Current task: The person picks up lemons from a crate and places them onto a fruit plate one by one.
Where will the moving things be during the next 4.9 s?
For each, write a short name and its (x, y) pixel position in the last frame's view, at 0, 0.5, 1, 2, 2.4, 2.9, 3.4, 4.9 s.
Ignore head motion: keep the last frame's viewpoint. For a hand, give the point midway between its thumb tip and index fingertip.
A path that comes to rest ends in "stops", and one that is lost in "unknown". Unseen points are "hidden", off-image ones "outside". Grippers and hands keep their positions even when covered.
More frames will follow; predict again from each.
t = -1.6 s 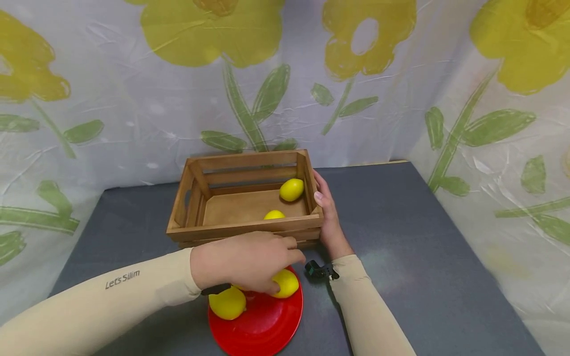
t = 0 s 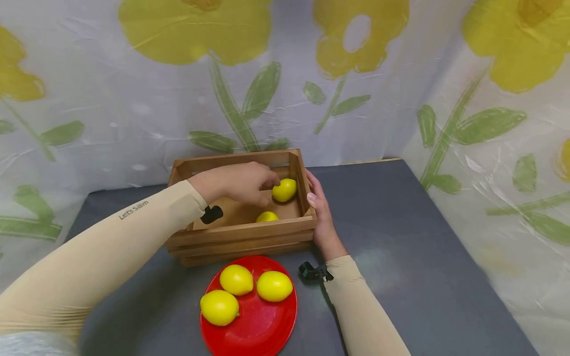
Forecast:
yellow lemon: (267, 218) (267, 218) (267, 218) (273, 217) (273, 217) (274, 217) (273, 217) (257, 200)
left hand: (270, 195) (273, 205) (274, 207) (271, 215) (270, 216) (268, 218) (267, 218) (259, 203)

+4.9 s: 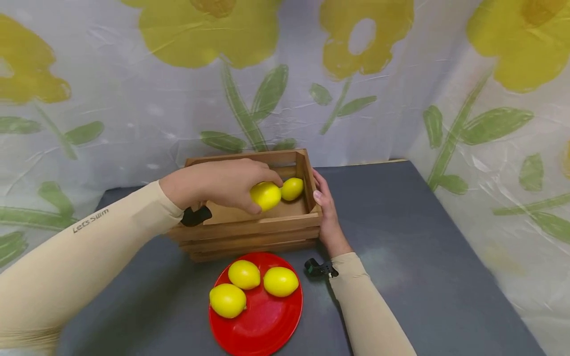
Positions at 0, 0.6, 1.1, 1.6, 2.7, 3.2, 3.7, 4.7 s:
yellow lemon: (265, 197) (270, 235) (275, 286) (277, 311) (276, 315) (276, 314) (273, 310) (273, 310)
left hand: (266, 200) (274, 240) (275, 289) (276, 315) (272, 320) (271, 319) (278, 302) (284, 180)

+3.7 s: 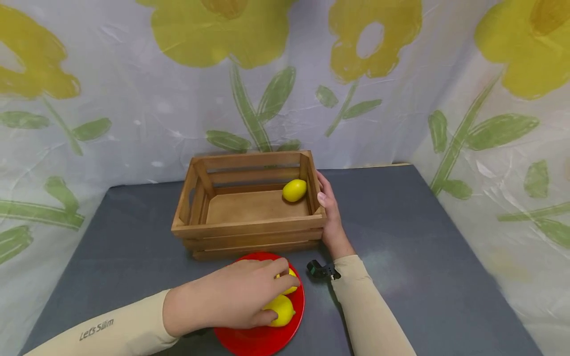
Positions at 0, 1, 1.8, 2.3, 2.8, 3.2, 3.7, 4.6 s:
left hand: (282, 303) (289, 181) (292, 184) (293, 186) (294, 192) (292, 191) (294, 192) (287, 187)

